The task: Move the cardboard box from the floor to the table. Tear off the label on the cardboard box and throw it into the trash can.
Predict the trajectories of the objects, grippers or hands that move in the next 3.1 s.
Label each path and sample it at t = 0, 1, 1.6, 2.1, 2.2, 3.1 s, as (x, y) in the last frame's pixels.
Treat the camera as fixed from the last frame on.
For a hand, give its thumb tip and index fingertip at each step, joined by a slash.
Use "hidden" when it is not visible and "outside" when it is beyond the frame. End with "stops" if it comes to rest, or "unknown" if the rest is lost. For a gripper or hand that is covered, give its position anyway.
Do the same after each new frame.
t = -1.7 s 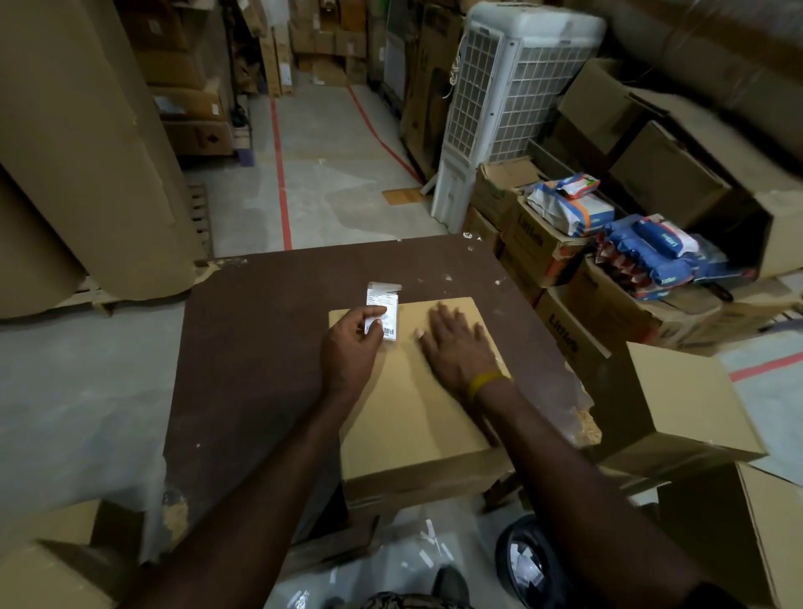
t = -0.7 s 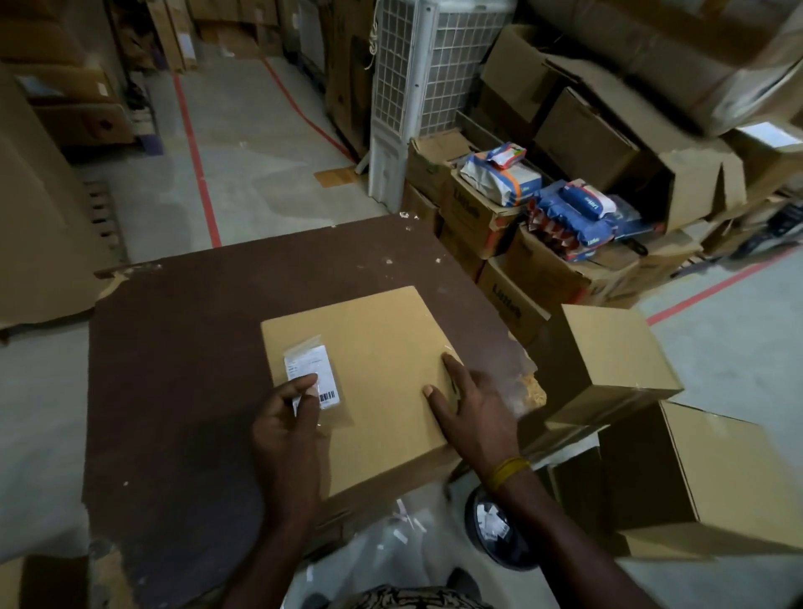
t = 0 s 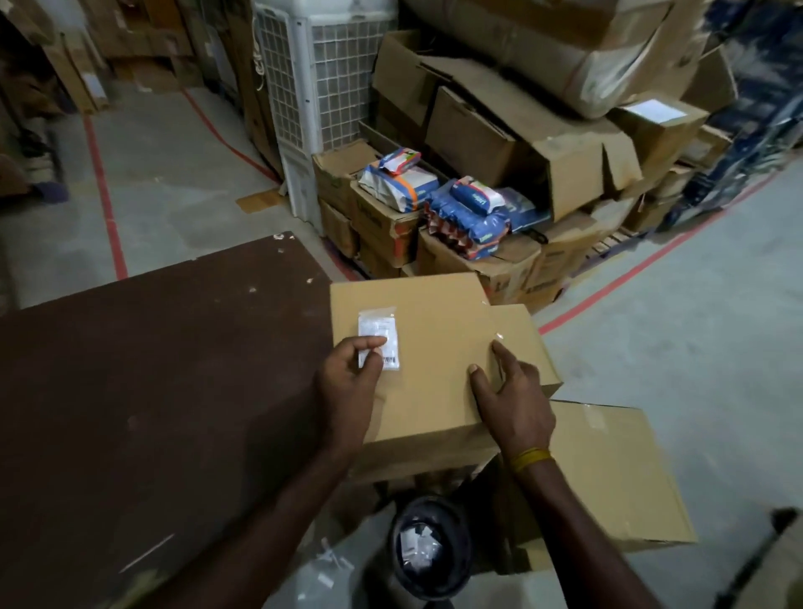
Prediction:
plain cardboard box: (414, 370) (541, 298) (512, 330) stops
white barcode label: (379, 340) (506, 302) (455, 566) (443, 576) (441, 568) (424, 569)
left hand: (378, 355)/(384, 343) (503, 310)/(491, 289) outside/(439, 557) (435, 604)/(427, 589) (433, 587)/(426, 576) outside/(398, 602)
right hand: (477, 365)/(500, 341) (569, 325)/(569, 313) (464, 579)/(459, 590) (449, 582)/(447, 592) (449, 563)/(448, 578) (430, 596)/(426, 592)

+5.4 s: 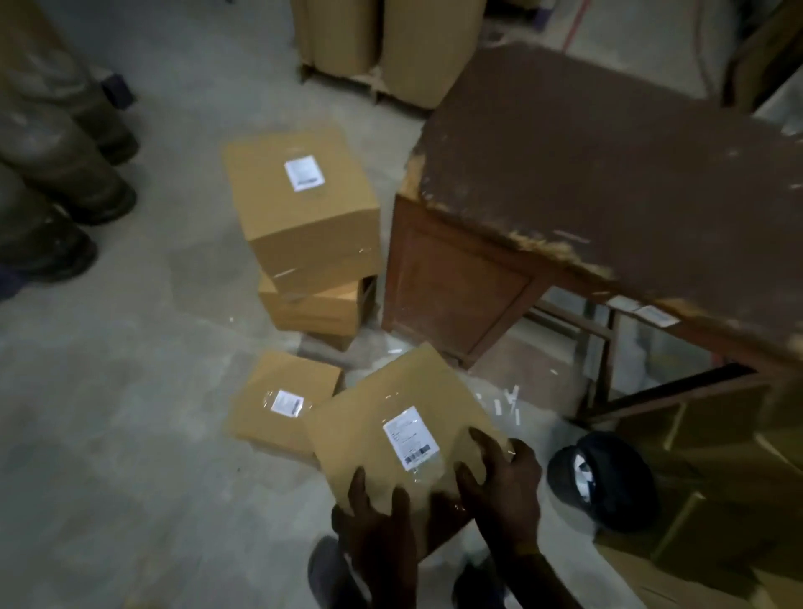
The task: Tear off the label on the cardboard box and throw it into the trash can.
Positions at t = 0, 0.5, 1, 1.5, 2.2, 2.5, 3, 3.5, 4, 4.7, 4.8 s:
taped cardboard box: (404, 450) (726, 280) outside (787, 244) (741, 199) (733, 186) stops
white barcode label: (410, 438) (765, 255) outside outside (778, 148) (773, 144) (761, 150) stops
left hand: (412, 494)/(360, 477) outside/(742, 274) outside outside (779, 98)/(772, 82) (778, 90)/(777, 66) (778, 78)/(781, 60) (781, 71)/(782, 55) (785, 78)/(787, 56) (795, 71)/(792, 49) (795, 71)/(792, 49)
right hand: (460, 470)/(474, 431) outside outside outside outside outside outside outside stops

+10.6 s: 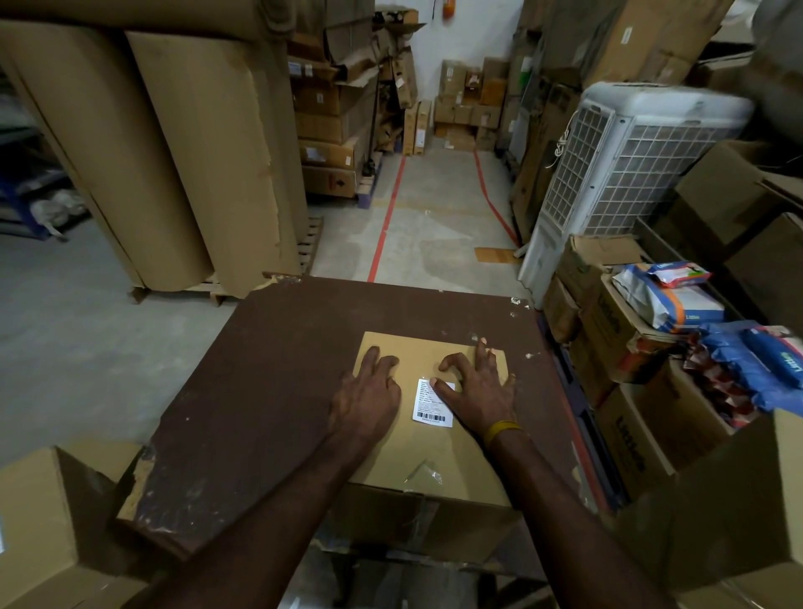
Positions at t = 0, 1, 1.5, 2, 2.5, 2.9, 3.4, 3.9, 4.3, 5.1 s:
right hand: (432, 380)/(443, 370) (432, 379)/(444, 363) (432, 380)/(445, 367) (432, 381)/(446, 367) (432, 380)/(448, 375) (432, 380)/(446, 370) (431, 380)/(446, 372) (432, 378)/(444, 362) (448, 364)/(446, 368) (451, 365)/(446, 372)

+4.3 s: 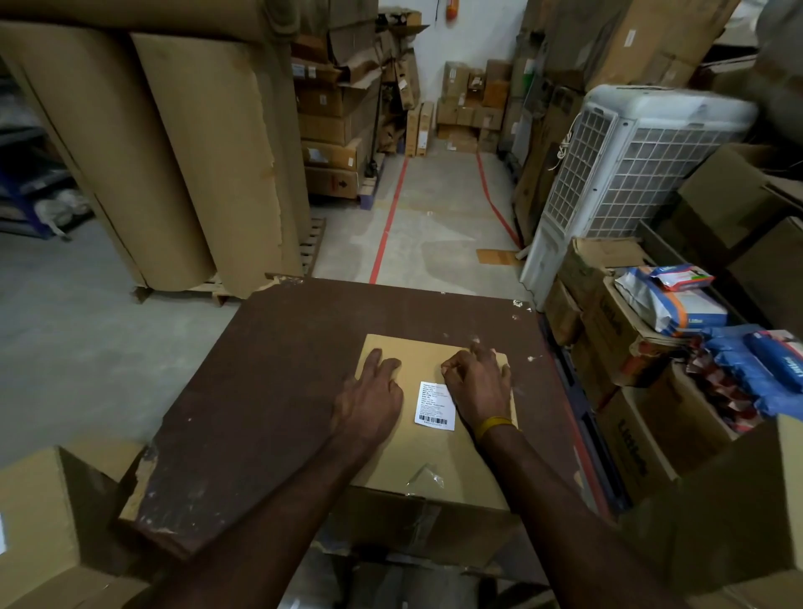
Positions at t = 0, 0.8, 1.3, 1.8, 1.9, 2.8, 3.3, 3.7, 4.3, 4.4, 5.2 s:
white barcode label: (435, 406) (435, 407) (437, 401) (439, 402) (438, 402) (401, 362) (403, 366) (405, 370) stops
left hand: (395, 380)/(396, 355) (396, 380)/(397, 355) (419, 384)/(414, 372) (434, 388)/(426, 395) (434, 390)/(429, 393) (392, 352)/(394, 349) (392, 356)/(394, 353) (396, 359)/(397, 356) (395, 360)/(398, 357) (396, 360)/(398, 357) (400, 360)/(395, 336)
right hand: (450, 368)/(448, 371) (453, 369)/(448, 375) (454, 360)/(450, 362) (448, 386)/(458, 346) (447, 388)/(450, 353) (427, 407)/(433, 374) (422, 409)/(441, 377) (402, 431)/(432, 400) (369, 460)/(420, 420) (369, 484)/(418, 435) (377, 458)/(424, 420)

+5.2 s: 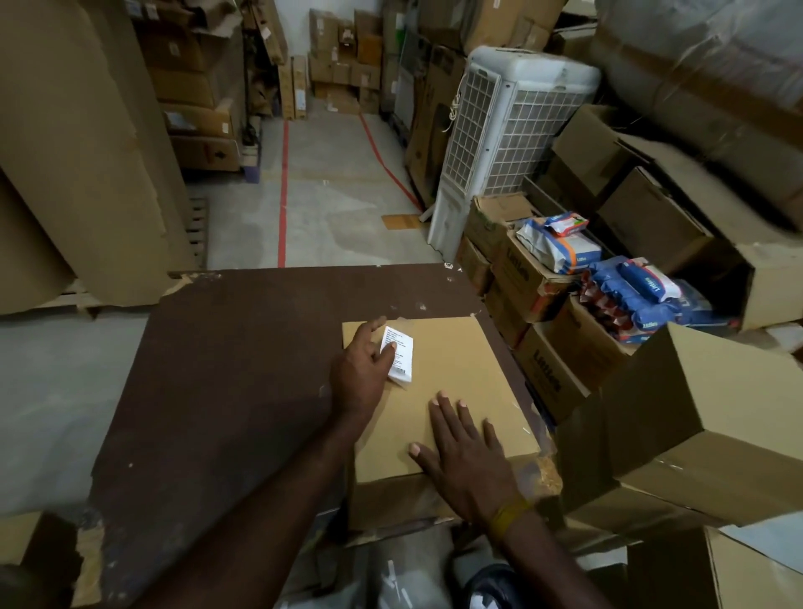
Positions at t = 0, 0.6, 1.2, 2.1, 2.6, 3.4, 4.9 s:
left hand: (392, 342)/(380, 319) (386, 344)/(391, 337) (386, 350)/(393, 342) (382, 348)/(392, 338) (380, 349)/(390, 339) (371, 349)/(383, 340) (375, 345)/(387, 348)
right hand: (416, 444)/(431, 395) (411, 419)/(431, 379) (410, 393)/(425, 360) (413, 385)/(425, 353) (413, 386)/(422, 353) (409, 397)/(413, 364) (431, 401)/(440, 366)

